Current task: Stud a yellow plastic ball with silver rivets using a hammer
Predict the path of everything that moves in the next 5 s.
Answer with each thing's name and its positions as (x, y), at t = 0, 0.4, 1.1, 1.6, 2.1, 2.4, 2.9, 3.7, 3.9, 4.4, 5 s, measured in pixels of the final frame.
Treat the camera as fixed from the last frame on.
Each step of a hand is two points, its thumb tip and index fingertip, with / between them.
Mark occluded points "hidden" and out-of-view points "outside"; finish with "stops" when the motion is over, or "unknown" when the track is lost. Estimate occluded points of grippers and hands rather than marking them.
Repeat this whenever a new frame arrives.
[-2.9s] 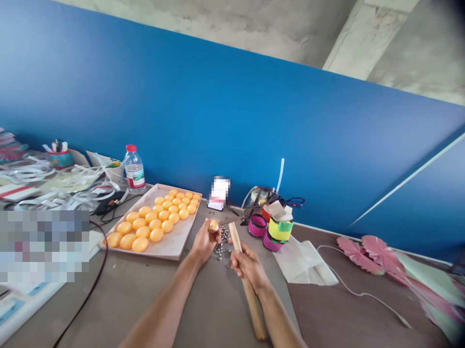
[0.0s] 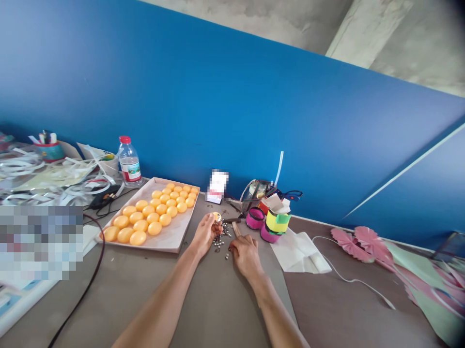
yellow plastic ball: (216, 217) (220, 218) (221, 219) (224, 222) (225, 223) (225, 223) (225, 223) (220, 218) stops
small silver rivet: hidden (234, 238) (230, 225) (228, 225) (229, 225) (227, 226) hidden hidden hidden hidden hidden
left hand: (215, 214)/(217, 217) (218, 217)/(221, 215) (219, 217)/(223, 213) (224, 220)/(227, 216) (225, 222)/(227, 217) (225, 222)/(227, 217) (226, 224)/(227, 218) (217, 216)/(222, 215) stops
right hand: (235, 247)/(231, 250) (237, 243)/(232, 243) (232, 227)/(232, 226) (231, 226)/(230, 227) (231, 228)/(230, 229) (230, 228)/(230, 229) (230, 228)/(231, 230) (232, 232)/(229, 225) (229, 237)/(225, 235) (233, 232)/(228, 236) (236, 224)/(233, 223)

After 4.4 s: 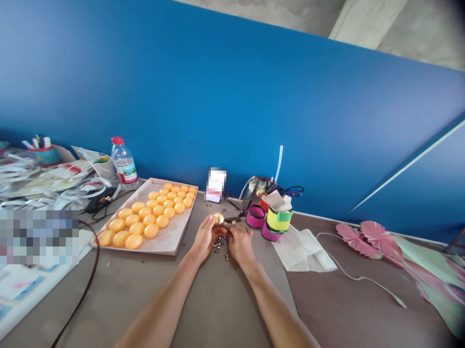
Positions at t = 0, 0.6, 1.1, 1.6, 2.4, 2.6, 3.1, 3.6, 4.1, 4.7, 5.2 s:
left hand: (215, 217)/(220, 215) (216, 217)/(220, 214) (222, 222)/(223, 214) (223, 222)/(223, 218) (224, 225)/(224, 219) (225, 226)/(224, 219) (216, 216)/(221, 220) (215, 215)/(220, 220) (219, 218)/(222, 217) (223, 222)/(225, 216) (225, 223)/(226, 216)
right hand: (232, 232)/(228, 235) (235, 223)/(231, 222) (231, 226)/(231, 226) (229, 227)/(228, 227) (229, 228)/(230, 230) (229, 228)/(231, 231) (231, 230)/(227, 226) (229, 236)/(225, 238) (233, 226)/(233, 226) (231, 225)/(230, 227) (230, 227)/(230, 229)

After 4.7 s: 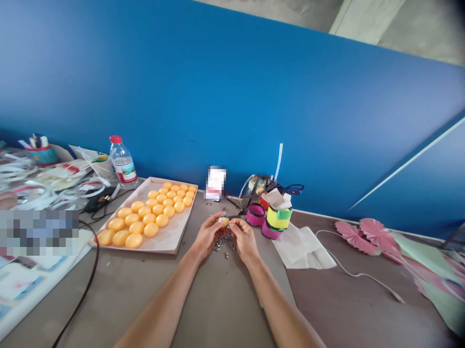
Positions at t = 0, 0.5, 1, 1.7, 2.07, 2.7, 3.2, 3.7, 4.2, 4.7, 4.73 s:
left hand: (223, 221)/(225, 214) (225, 222)/(226, 215) (226, 224)/(226, 217) (216, 215)/(221, 216) (216, 216)/(221, 217) (217, 216)/(222, 216) (221, 219)/(224, 216) (226, 223)/(227, 216) stops
right hand: (231, 224)/(230, 225) (230, 226)/(230, 228) (229, 227)/(231, 228) (228, 233)/(223, 228) (228, 235)/(224, 236) (233, 226)/(233, 228) (234, 222)/(234, 220) (232, 223)/(233, 225) stops

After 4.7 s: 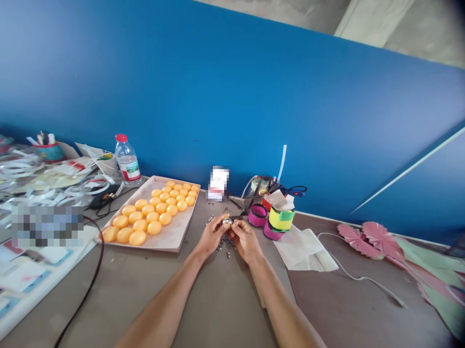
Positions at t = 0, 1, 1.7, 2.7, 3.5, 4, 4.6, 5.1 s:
yellow plastic ball: (227, 223) (218, 219) (212, 216) (211, 218) (211, 215) (211, 217) stops
flat wooden hammering stick: (255, 276) (255, 276) (248, 262) (236, 269) stops
left hand: (228, 225)/(230, 216) (219, 214)/(219, 211) (211, 213)/(212, 209) (210, 210)/(213, 215) (210, 210)/(212, 212) (204, 208)/(214, 209) (207, 210)/(216, 210) (208, 209)/(217, 210)

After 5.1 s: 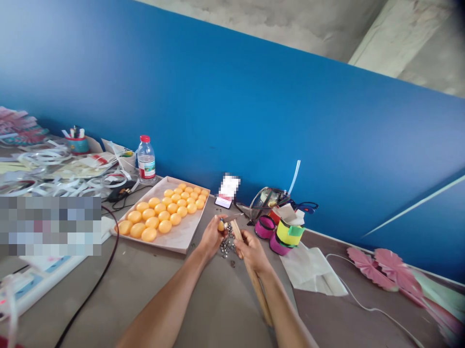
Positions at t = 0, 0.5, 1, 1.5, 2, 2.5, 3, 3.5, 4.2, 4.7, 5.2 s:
yellow plastic ball: (221, 225) (220, 222) (219, 220) (219, 219) (220, 218) (222, 216) (226, 219) (226, 218) (231, 221) (233, 225) (236, 226)
flat wooden hammering stick: (251, 272) (252, 270) (255, 259) (255, 260) (247, 235) stops
small silver rivet: hidden hidden hidden hidden hidden hidden hidden (235, 237) (238, 231) stops
left hand: (219, 214)/(227, 216) (216, 213)/(223, 214) (219, 214)/(222, 215) (214, 212)/(222, 216) (218, 215)/(221, 210) (223, 219)/(221, 211) (228, 222)/(224, 213) (228, 221)/(223, 214) (228, 221)/(228, 215) (231, 223)/(231, 218) (233, 225)/(234, 220)
right hand: (235, 238)/(234, 235) (236, 238)/(234, 234) (244, 237)/(244, 234) (249, 242)/(249, 237) (249, 242)/(249, 239) (232, 245)/(230, 238) (235, 245)/(228, 247) (238, 241)/(234, 240) (240, 232)/(239, 232) (242, 232)/(243, 231) (243, 232)/(243, 232)

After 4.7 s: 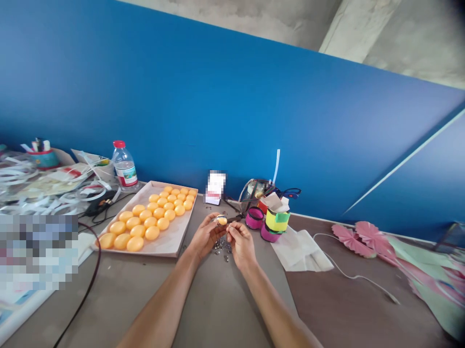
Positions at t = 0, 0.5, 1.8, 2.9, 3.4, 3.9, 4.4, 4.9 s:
right hand: (231, 228)/(232, 227) (231, 227)/(232, 227) (230, 228)/(232, 231) (229, 229)/(232, 231) (229, 229)/(232, 232) (228, 231)/(227, 230) (226, 240)/(221, 240) (231, 236)/(228, 236)

